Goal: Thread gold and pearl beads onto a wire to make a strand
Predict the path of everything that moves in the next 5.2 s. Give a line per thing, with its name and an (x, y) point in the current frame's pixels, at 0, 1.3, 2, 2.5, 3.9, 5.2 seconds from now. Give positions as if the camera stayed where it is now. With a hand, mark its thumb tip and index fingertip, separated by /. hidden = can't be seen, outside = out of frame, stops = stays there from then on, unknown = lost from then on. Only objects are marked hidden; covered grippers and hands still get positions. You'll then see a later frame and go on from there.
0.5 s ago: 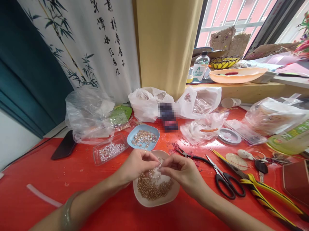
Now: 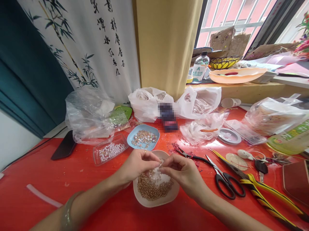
small black-handled pliers: (188, 157) (188, 157) (188, 157) (190, 159) (180, 169) (180, 167)
left hand: (160, 164)/(161, 165) (164, 169)/(173, 164) (169, 181)/(176, 178) (161, 160)/(161, 157) (160, 160)/(163, 158) (163, 160)/(166, 159)
right hand: (160, 170)/(163, 169) (163, 169)/(164, 164) (168, 187)/(158, 172) (187, 161)/(192, 149) (179, 177)/(174, 176) (186, 172)/(178, 162)

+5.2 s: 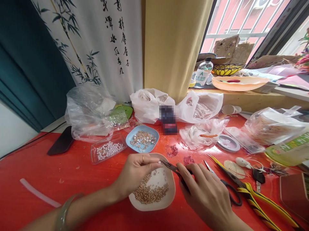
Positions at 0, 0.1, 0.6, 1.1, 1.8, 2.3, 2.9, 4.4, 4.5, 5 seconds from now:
small black-handled pliers: (178, 171) (179, 170) (176, 176) (177, 176) (178, 173) (180, 172) (179, 173) (180, 179) (179, 179) (177, 180)
left hand: (161, 163)/(164, 162) (161, 161)/(164, 159) (161, 161)/(163, 158) (162, 162)/(164, 159) (161, 162)/(162, 162) (160, 160)/(163, 159) (161, 160)/(165, 160) (160, 166)/(161, 167) stops
right hand: (184, 176)/(176, 165) (181, 176)/(175, 166) (180, 182)/(170, 184) (179, 180)/(173, 188) (181, 179)/(173, 168) (182, 177)/(174, 166) (181, 178)/(173, 174) (185, 183)/(175, 175) (183, 184)/(174, 177) (179, 185)/(171, 183)

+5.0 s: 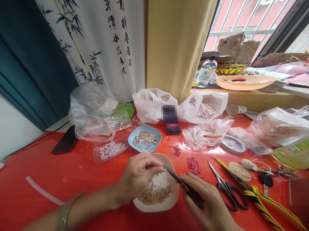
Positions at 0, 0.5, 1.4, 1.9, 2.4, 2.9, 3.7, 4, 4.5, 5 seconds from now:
pearl and gold bead strand: (157, 177) (156, 178) (157, 173) (155, 175) (151, 177) (151, 177) (156, 175) (156, 177) (153, 177) (153, 171)
small black-handled pliers: (181, 182) (180, 183) (184, 175) (184, 176) (185, 179) (185, 180) (181, 183) (181, 183) (182, 179) (189, 162)
left hand: (163, 168)/(163, 169) (162, 168)/(163, 170) (163, 163)/(168, 160) (164, 163)/(168, 162) (164, 166)/(167, 164) (163, 169)/(166, 166) (163, 169)/(164, 167) (164, 170)/(164, 168) (166, 169)/(164, 166) (160, 156)/(163, 155)
right hand: (183, 187)/(174, 185) (182, 189)/(174, 187) (188, 180)/(180, 170) (187, 182)/(177, 173) (186, 184)/(177, 181) (188, 184)/(179, 188) (181, 187)/(175, 191) (184, 188)/(176, 188) (188, 183)/(179, 175) (190, 168)/(188, 158)

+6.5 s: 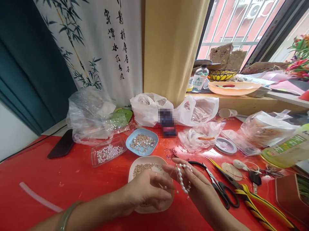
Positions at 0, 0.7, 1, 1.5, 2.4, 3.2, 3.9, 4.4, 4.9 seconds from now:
pearl and gold bead strand: (183, 178) (191, 174) (196, 174) (193, 149) hidden (205, 134) (183, 145) (177, 152) (180, 152)
small clear plastic pouch: hidden hidden hidden hidden (184, 138) (193, 138) (165, 151) (160, 170) (157, 175)
crumpled plastic bag with orange print: (201, 137) (201, 137) (201, 137) (201, 137) (212, 133) (215, 131) stops
left hand: (172, 198)/(175, 190) (171, 192)/(172, 198) (171, 192)/(172, 196) (168, 186)/(170, 191) (168, 188)/(169, 191) (168, 184)/(168, 189) (156, 161)/(156, 162) (159, 164)/(154, 168) (159, 171)/(150, 170)
right hand: (186, 167)/(175, 162) (183, 165)/(181, 169) (187, 159)/(183, 169) (190, 146)/(185, 146) (187, 137)/(187, 132) (207, 134)/(201, 133) (176, 140)/(168, 142) (166, 152)/(167, 162) (169, 150)/(163, 144)

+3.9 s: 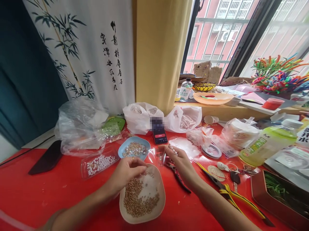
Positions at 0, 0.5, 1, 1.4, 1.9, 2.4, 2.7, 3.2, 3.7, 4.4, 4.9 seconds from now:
pearl and gold bead strand: (171, 151) (166, 157) (168, 157) (151, 196) (168, 171) (165, 165) (170, 155) (174, 160) (165, 168) (165, 168) (156, 179)
small clear plastic pouch: (155, 157) (151, 176) (148, 181) (147, 185) (148, 179) (152, 189) (147, 188) (153, 200) (151, 195) (151, 188) (153, 190)
left hand: (147, 167)/(147, 169) (150, 170)/(145, 174) (151, 177)/(141, 177) (148, 170)/(140, 186) (141, 162)/(141, 150) (153, 179)/(156, 186) (152, 178)/(152, 183) (156, 191)/(156, 198) (158, 196)/(159, 200) (157, 192)/(160, 191) (157, 193)/(160, 194)
right hand: (165, 146)/(158, 149) (156, 158)/(157, 168) (159, 156)/(154, 151) (138, 208)/(140, 167) (155, 174)/(154, 177) (154, 173)/(155, 178) (163, 160)/(160, 159) (168, 161)/(165, 172) (155, 167)/(153, 177) (155, 170)/(153, 183) (158, 169)/(146, 167)

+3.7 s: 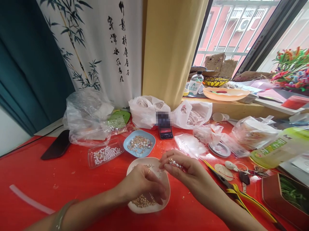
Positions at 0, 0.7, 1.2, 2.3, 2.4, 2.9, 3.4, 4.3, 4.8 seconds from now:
pearl and gold bead strand: (175, 164) (174, 164) (165, 174) (167, 184) (166, 183) (166, 192) (164, 195) (164, 190) (158, 183)
small clear plastic pouch: (157, 189) (158, 183) (160, 185) (162, 184) (161, 184) (163, 188) (161, 191) (161, 186) (156, 180)
left hand: (164, 191)/(165, 195) (163, 186)/(166, 186) (164, 188)/(167, 190) (160, 166)/(166, 172) (158, 164)/(166, 169) (160, 167)/(167, 163) (163, 174)/(172, 178) (159, 168)/(164, 171) (156, 162)/(162, 166)
right hand: (164, 162)/(161, 172) (163, 165)/(161, 178) (167, 165)/(154, 161) (168, 166)/(163, 155) (170, 162)/(165, 152) (170, 163)/(164, 163) (166, 168)/(164, 175) (211, 112)/(209, 113) (151, 89)/(152, 89)

